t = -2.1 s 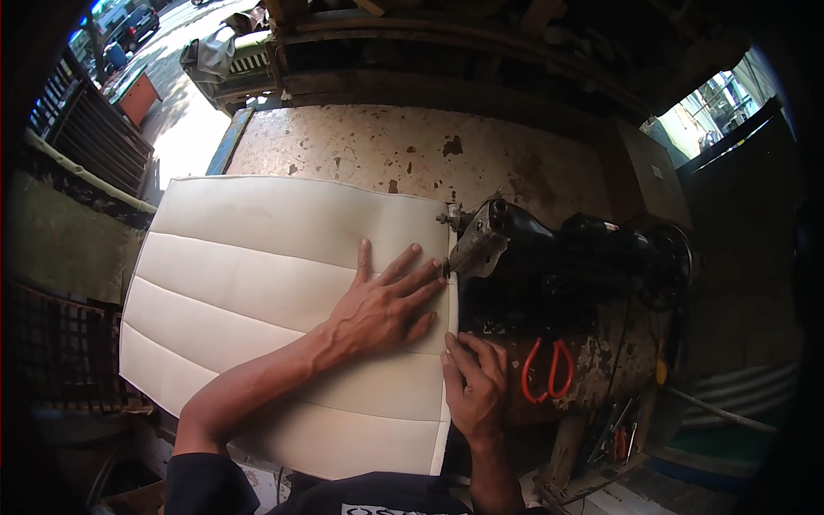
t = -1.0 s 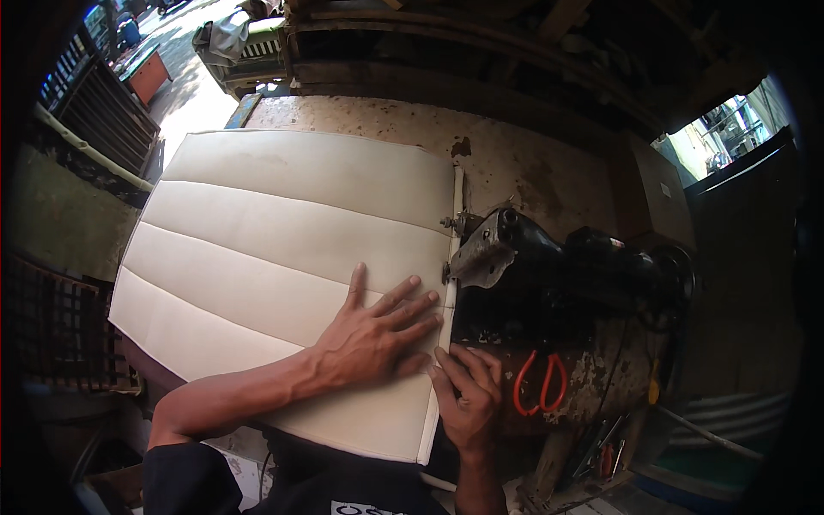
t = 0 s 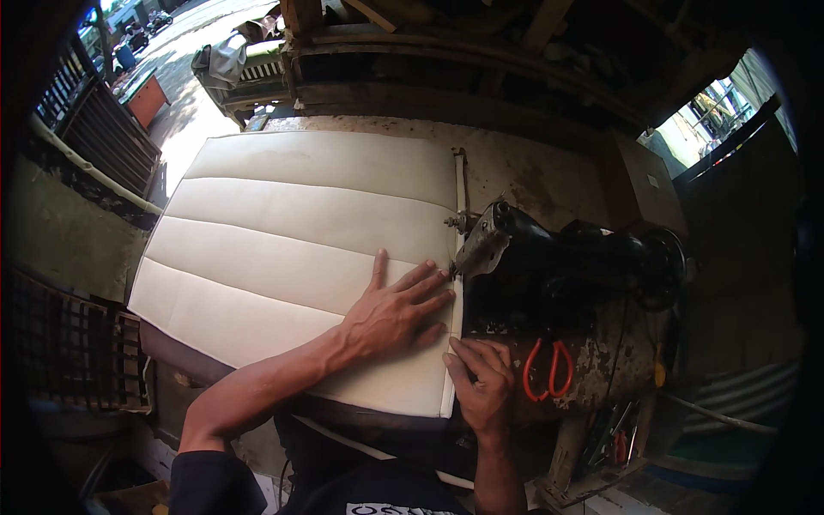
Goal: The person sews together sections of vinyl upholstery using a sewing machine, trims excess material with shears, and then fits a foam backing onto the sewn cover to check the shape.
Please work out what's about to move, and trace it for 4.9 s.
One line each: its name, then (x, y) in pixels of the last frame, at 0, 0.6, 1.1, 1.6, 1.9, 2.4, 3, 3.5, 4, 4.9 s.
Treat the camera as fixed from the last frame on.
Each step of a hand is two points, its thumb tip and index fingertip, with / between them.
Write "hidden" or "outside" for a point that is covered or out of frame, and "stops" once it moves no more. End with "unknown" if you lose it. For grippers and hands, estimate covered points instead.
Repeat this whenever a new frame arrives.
quilted maroon vinyl cover with white foam backing: (309, 247) (321, 235) (328, 221) (344, 218) (349, 214) (336, 198) (319, 190) (314, 187) (306, 190) (336, 184)
left hand: (438, 332)/(448, 294) (433, 327)/(445, 291) (419, 342)/(441, 315) (416, 346)/(438, 315) (423, 336)/(443, 305) (419, 330)/(439, 308) (424, 323)/(432, 310) (426, 312)/(437, 297) (384, 312)/(392, 303) (408, 315)/(437, 299)
right hand: (447, 359)/(454, 341) (448, 351)/(461, 329) (437, 350)/(454, 336) (439, 346)/(456, 328) (447, 338)/(461, 320) (444, 336)/(449, 322) (448, 331)/(454, 301) (455, 318)/(457, 292) (462, 302)/(461, 288) (454, 323)/(453, 303)

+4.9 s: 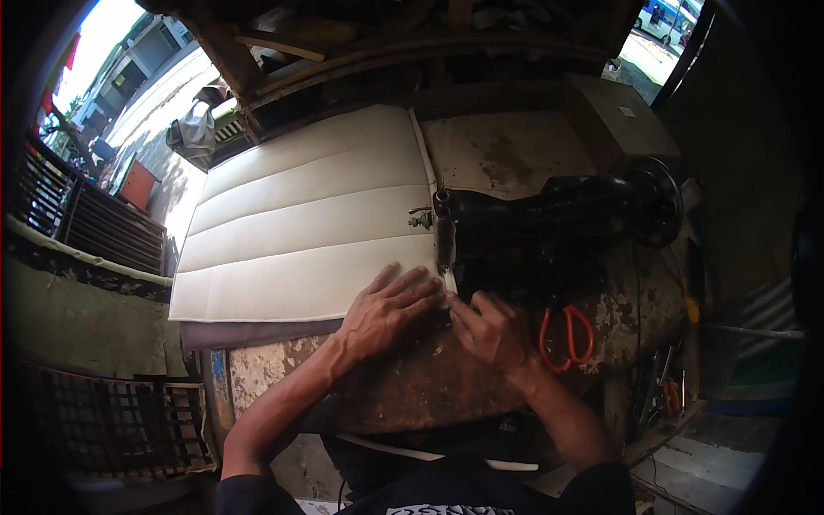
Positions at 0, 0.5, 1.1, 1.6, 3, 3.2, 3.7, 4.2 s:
quilted maroon vinyl cover with white foam backing: (313, 216) (313, 213) (305, 205) (307, 203) (281, 203) (278, 205) (273, 207) (257, 268)
orange-handled shears: (563, 322) (563, 322) (563, 322) (563, 322) (446, 363) (381, 312) (353, 308) (399, 415)
left hand: (416, 317)/(439, 295) (419, 306)/(435, 292) (422, 289)/(436, 273) (424, 289)/(438, 276) (369, 242)/(381, 225) (369, 246)/(378, 230) (369, 249)/(375, 230) (328, 365)/(329, 356)
right hand: (460, 314)/(453, 295) (459, 308)/(451, 289) (466, 240)/(457, 210) (458, 226)/(453, 209) (466, 356)/(458, 338) (415, 287)/(389, 304) (382, 281)/(366, 290) (422, 405)/(408, 385)

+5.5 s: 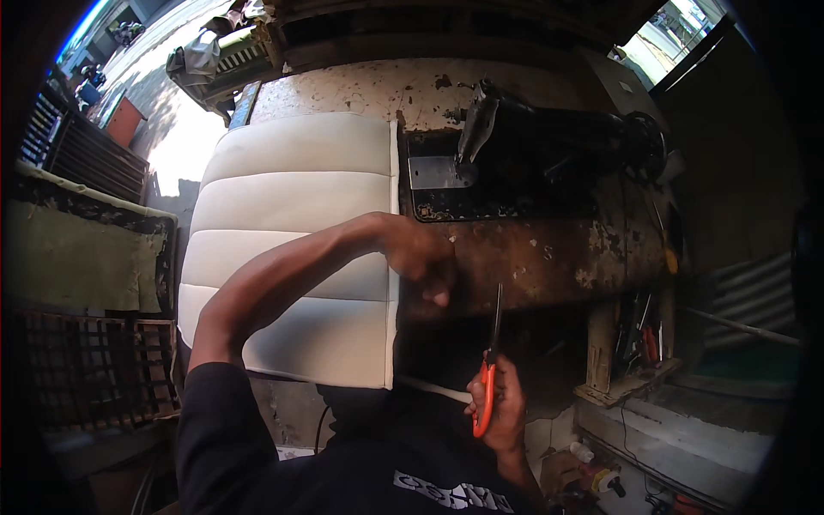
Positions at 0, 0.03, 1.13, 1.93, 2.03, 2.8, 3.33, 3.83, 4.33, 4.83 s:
quilted maroon vinyl cover with white foam backing: (296, 232) (296, 230) (281, 240) (285, 258) (289, 251) (276, 291) (278, 280) (268, 274) (263, 272) (282, 275)
orange-handled shears: (489, 371) (483, 374) (459, 368) (441, 376) (441, 371) (470, 352) (431, 340) (457, 283) (472, 268) (508, 314)
left hand: (434, 308)/(424, 300) (437, 304)/(428, 296) (375, 341)/(359, 307) (398, 188)/(400, 177) (372, 147)/(369, 133) (400, 269)/(405, 257) (427, 228)/(429, 220) (430, 226)/(434, 215) (424, 185)/(421, 178) (412, 259)/(417, 243)
right hand: (467, 386)/(487, 351) (461, 391)/(480, 357) (448, 387)/(460, 352) (426, 396)/(443, 363) (425, 391)/(444, 358) (448, 370)/(470, 338) (414, 362)/(442, 328) (442, 301)/(466, 259) (460, 290)/(476, 252) (487, 324)/(506, 304)

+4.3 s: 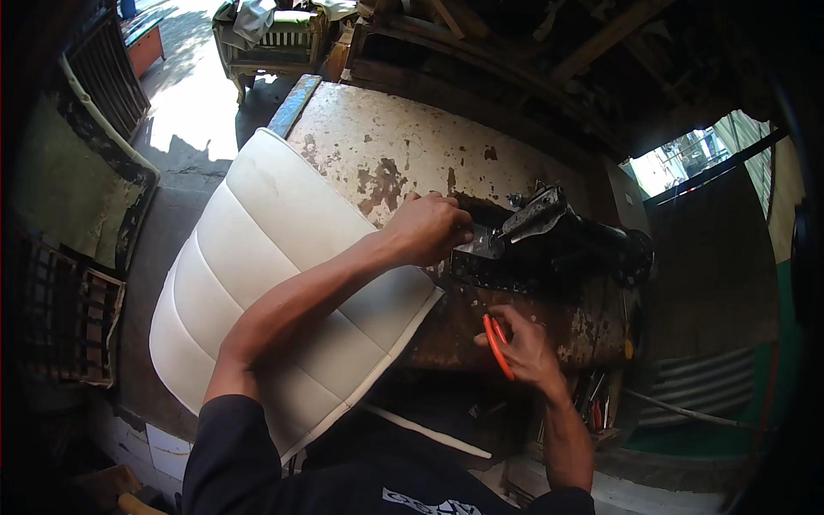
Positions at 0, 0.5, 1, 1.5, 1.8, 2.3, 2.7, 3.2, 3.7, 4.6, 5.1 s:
quilted maroon vinyl cover with white foam backing: (286, 283) (295, 290) (296, 292) (294, 288) (282, 293) (283, 314) (464, 370) (475, 361) (415, 507) (363, 277) (341, 279)
orange-handled shears: (492, 331) (506, 373) (433, 379) (433, 355) (488, 339) (551, 333) stops
left hand: (467, 249)/(463, 239) (430, 309)/(436, 295) (439, 298)/(449, 290) (451, 301)/(457, 288) (464, 259)/(455, 248) (318, 204)/(309, 191) outside (346, 513)/outside outside (239, 299)/(196, 278) (220, 460)/(221, 451)
right hand: (475, 347)/(490, 316) (488, 379)/(500, 364) (416, 388)/(456, 360) (422, 362)/(456, 337) (475, 351)/(501, 334) (425, 265)/(422, 257) (461, 111)/(434, 106) (489, 276)/(506, 204) (500, 114)/(514, 80) (404, 261)/(402, 218) (400, 242)/(403, 211)

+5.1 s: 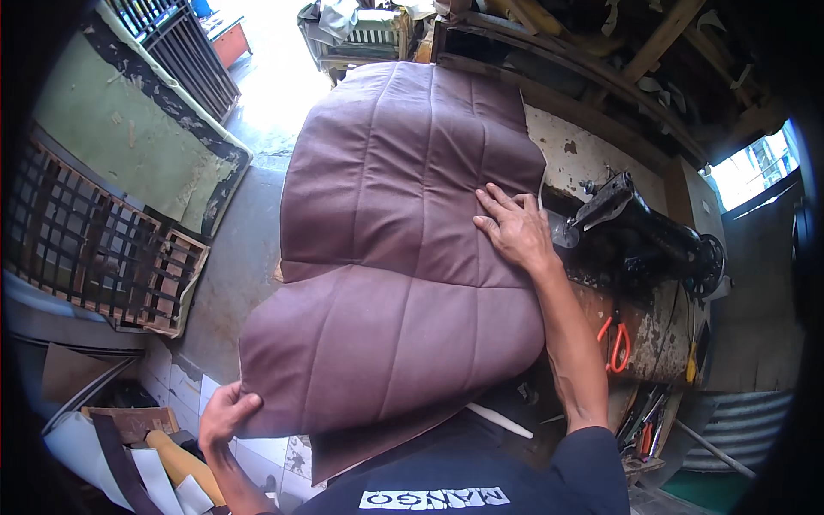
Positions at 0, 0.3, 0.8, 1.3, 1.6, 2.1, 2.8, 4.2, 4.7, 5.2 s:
quilted maroon vinyl cover with white foam backing: (412, 245) (409, 254) (401, 254) (393, 254) (391, 250) (408, 241) (426, 213) stops
left hand: (262, 402)/(266, 396) (280, 424)/(262, 383) (253, 282)/(237, 249) (282, 292)/(268, 268) (286, 267)/(283, 268) (285, 264)/(282, 277) (488, 245)/(482, 236) (539, 231)/(538, 225) (577, 188)/(571, 191) (540, 251)/(555, 237)
right hand: (472, 220)/(478, 193) (475, 236)/(481, 209) unknown

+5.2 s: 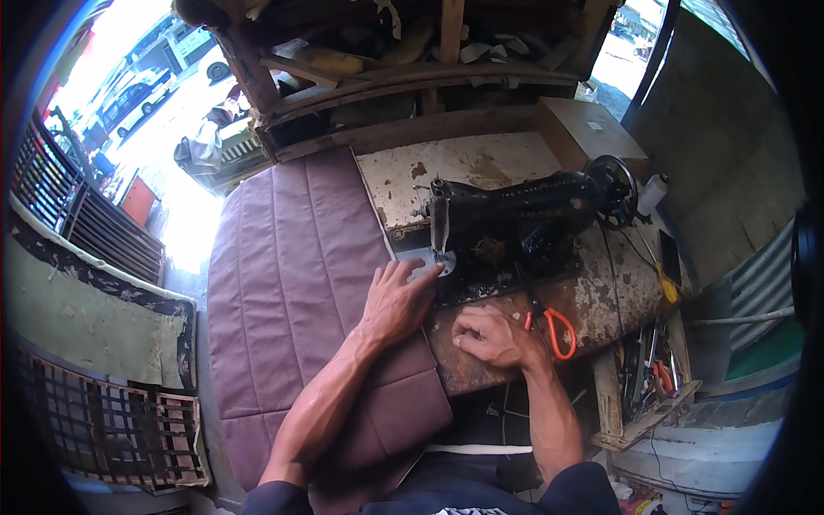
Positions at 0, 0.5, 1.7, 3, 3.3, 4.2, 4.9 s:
quilted maroon vinyl cover with white foam backing: (315, 309) (315, 309) (315, 309) (310, 319) (303, 328) (347, 355) (364, 389)
left hand: (428, 290)/(436, 270) (425, 303)/(435, 291) (455, 334)/(459, 327) (394, 313)/(375, 280) (348, 330)/(332, 304) (278, 442)/(260, 434) outside
right hand: (457, 339)/(459, 334) (581, 191)/(580, 184) (619, 153)/(625, 145) (428, 312)/(434, 274) (373, 358)/(380, 316) (359, 317)/(349, 284) (378, 265)/(374, 240)

